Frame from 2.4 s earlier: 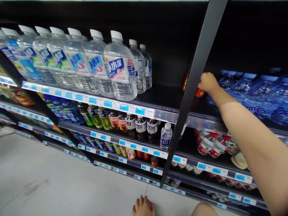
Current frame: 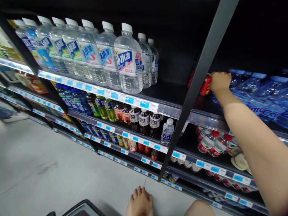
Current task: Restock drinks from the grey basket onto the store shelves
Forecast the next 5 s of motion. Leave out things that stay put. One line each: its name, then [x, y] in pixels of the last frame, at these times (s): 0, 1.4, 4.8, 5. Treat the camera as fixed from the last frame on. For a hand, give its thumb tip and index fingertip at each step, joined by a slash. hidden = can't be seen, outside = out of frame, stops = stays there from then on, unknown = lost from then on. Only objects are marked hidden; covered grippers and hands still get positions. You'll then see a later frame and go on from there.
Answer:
left hand: [147, 196]/[143, 188] [159, 199]/[154, 191] outside outside
right hand: [213, 79]/[214, 79] outside outside/[210, 206] outside/[214, 215]

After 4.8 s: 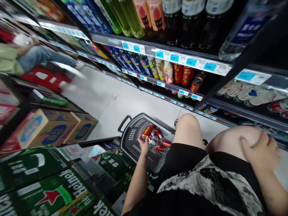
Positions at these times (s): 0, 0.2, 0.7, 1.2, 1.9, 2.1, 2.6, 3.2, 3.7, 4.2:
red herbal tea can: [147, 132] [150, 129] [235, 150] [263, 172] [249, 149] outside hidden hidden hidden hidden
left hand: [147, 134]/[141, 134] [150, 135]/[144, 130] [224, 159]/[213, 135] [265, 194]/[279, 175] [274, 168]/[248, 140] outside unknown
right hand: [241, 135]/[264, 132] [245, 142]/[267, 138] [251, 158]/[287, 158] [251, 170]/[284, 167] [244, 153]/[258, 147] [243, 141]/[265, 135] [245, 131]/[238, 127] [246, 126]/[241, 128] [241, 127]/[237, 127] [246, 129]/[241, 129]

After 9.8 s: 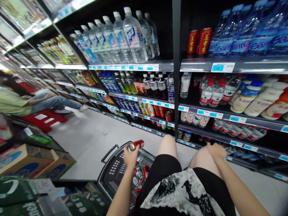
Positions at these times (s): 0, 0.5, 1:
red herbal tea can: [136, 146] [166, 129] [158, 135]
left hand: [138, 145]/[130, 145] [153, 124]/[160, 126] [150, 128]/[163, 124]
right hand: [210, 142]/[214, 147] [216, 143]/[221, 148] [217, 143]/[224, 148]

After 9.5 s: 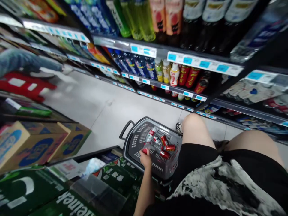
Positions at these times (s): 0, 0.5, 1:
small red-capped water bottle: [146, 148] [156, 127] [202, 126]
left hand: [147, 148]/[144, 150] [154, 130]/[150, 128] [198, 122]/[195, 120]

